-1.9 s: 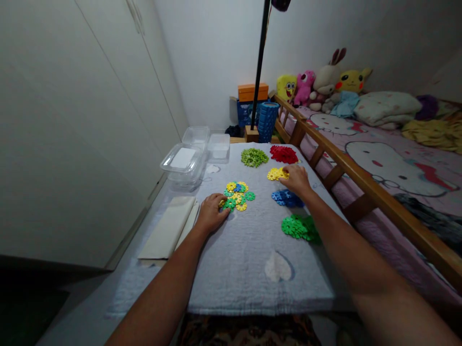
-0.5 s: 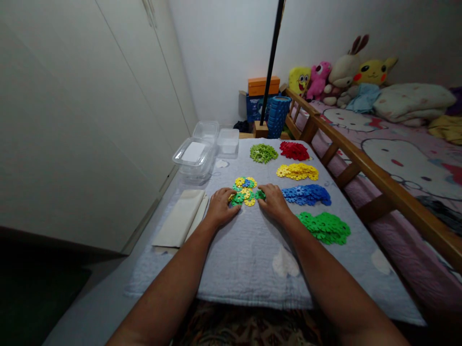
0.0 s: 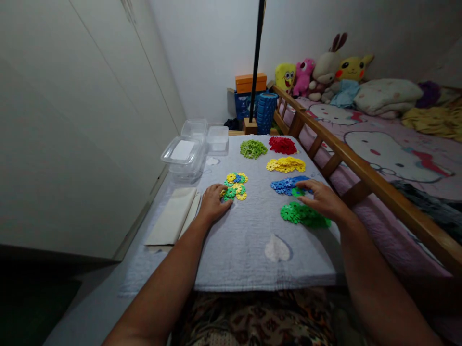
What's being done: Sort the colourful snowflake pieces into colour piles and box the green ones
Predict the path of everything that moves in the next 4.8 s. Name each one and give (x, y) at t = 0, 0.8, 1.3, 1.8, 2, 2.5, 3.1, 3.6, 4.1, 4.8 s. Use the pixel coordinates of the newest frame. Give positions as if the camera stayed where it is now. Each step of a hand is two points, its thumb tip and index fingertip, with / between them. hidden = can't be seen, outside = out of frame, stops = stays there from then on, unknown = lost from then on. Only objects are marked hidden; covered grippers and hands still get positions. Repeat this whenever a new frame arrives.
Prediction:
yellow snowflake piece: (242, 196) (242, 196) (242, 196) (240, 191) (241, 189) (284, 159) hidden hidden hidden hidden
left hand: (230, 200)/(229, 190) (230, 200)/(229, 190) (231, 201)/(230, 191) (231, 201)/(230, 190) (231, 197)/(230, 191) (227, 192)/(227, 192) (227, 194)/(226, 187) (231, 199)/(225, 180) (231, 203)/(224, 183) (230, 199)/(229, 184)
right hand: (298, 197)/(292, 188) (287, 207)/(279, 197) (239, 195)/(233, 186) (239, 196)/(235, 188) (241, 193)/(238, 186) (282, 162)/(280, 159) (277, 162)/(275, 160) (232, 191)/(226, 188) (235, 193)/(230, 185) (239, 194)/(236, 189)

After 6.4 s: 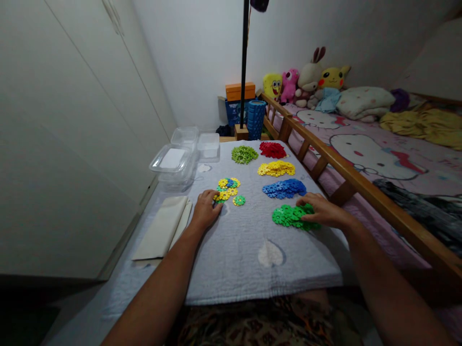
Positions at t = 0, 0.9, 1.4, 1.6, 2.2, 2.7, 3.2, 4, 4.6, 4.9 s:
green snowflake piece: (239, 200) (238, 200) (237, 199) (245, 198) (314, 207) (313, 209) hidden hidden hidden hidden
right hand: (303, 218)/(297, 209) (239, 204)/(239, 198) (235, 204)/(236, 198) (244, 205)/(243, 197) (313, 211)/(307, 202) (314, 214)/(307, 204) (262, 207)/(257, 199) (236, 206)/(235, 195) stops

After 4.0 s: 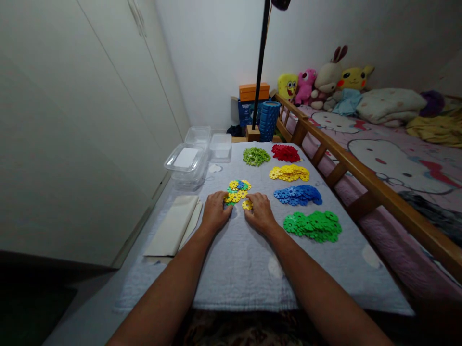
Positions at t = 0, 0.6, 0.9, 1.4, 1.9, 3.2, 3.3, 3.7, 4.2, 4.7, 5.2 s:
yellow snowflake piece: (247, 205) (249, 204) (248, 204) (265, 187) (300, 169) hidden hidden hidden hidden hidden hidden
blue snowflake piece: (242, 185) (242, 185) (242, 185) (242, 185) (242, 185) (243, 184) (242, 184) (243, 187) (258, 184) (301, 188) hidden
left hand: (230, 206)/(230, 196) (231, 205)/(234, 198) (234, 205)/(233, 195) (233, 200)/(233, 194) (231, 199)/(232, 193) (234, 199)/(233, 189) (233, 198)/(233, 188) (234, 197)/(232, 186) (239, 201)/(238, 190) (238, 199)/(235, 188) (232, 193)/(233, 187)
right hand: (246, 209)/(245, 198) (250, 209)/(246, 196) (249, 208)/(247, 196) (264, 191)/(262, 181) (303, 171)/(303, 167) (245, 190)/(244, 179) (243, 190)/(241, 179) (243, 192)/(241, 189) (258, 186)/(259, 183) (298, 190)/(298, 185) (292, 185)/(290, 181)

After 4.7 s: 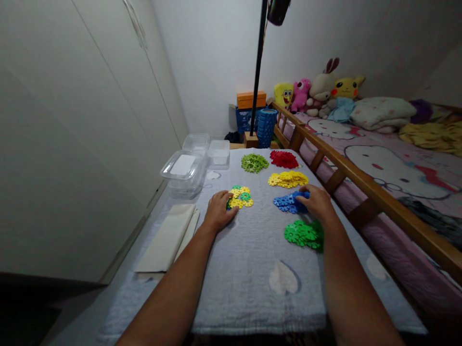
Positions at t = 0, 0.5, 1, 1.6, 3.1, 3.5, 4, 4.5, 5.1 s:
green snowflake piece: (245, 196) (245, 196) (245, 196) (246, 203) (332, 224) (332, 224) hidden hidden hidden
yellow snowflake piece: hidden hidden hidden hidden (247, 204) (247, 204) (246, 204) (251, 200) (294, 173)
left hand: (236, 207)/(234, 196) (230, 201)/(231, 194) (227, 199)/(228, 194) (233, 205)/(232, 196) stops
right hand: (297, 197)/(297, 192) (292, 193)/(289, 188) (244, 211)/(242, 198) (247, 208)/(245, 200) (333, 228)/(326, 218) (331, 226)/(323, 217) (253, 212)/(248, 204) (252, 203)/(248, 194) (293, 174)/(292, 172)

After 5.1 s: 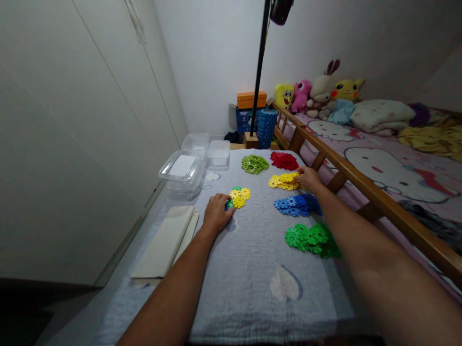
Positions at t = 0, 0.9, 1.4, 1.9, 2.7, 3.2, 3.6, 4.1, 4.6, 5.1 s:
yellow snowflake piece: hidden (238, 198) (266, 186) (290, 175) hidden hidden hidden hidden hidden hidden
yellow snowflake piece: hidden hidden (246, 193) (246, 193) (246, 192) (271, 179) hidden hidden hidden hidden
yellow snowflake piece: hidden hidden (240, 203) (240, 203) (240, 203) (240, 203) (240, 203) (240, 203) (241, 199) (248, 195)
right hand: (294, 176)/(293, 174) (240, 206)/(236, 200) (265, 188)/(260, 182) (287, 177)/(284, 173) (250, 194)/(243, 190) (271, 184)/(269, 177) unknown

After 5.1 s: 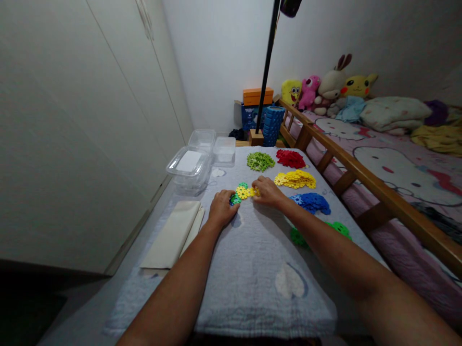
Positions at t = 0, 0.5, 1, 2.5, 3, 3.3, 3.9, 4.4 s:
yellow snowflake piece: (253, 192) (279, 179) hidden hidden hidden hidden hidden hidden
yellow snowflake piece: (242, 193) (242, 193) (242, 193) (242, 192) (242, 194) (244, 194) (285, 175) hidden
right hand: (255, 196)/(253, 189) (280, 182)/(278, 180) (253, 192)/(250, 187) (249, 195)/(245, 187) (247, 198)/(243, 194) (244, 200)/(242, 194) (285, 180)/(283, 174) (265, 186)/(263, 180)

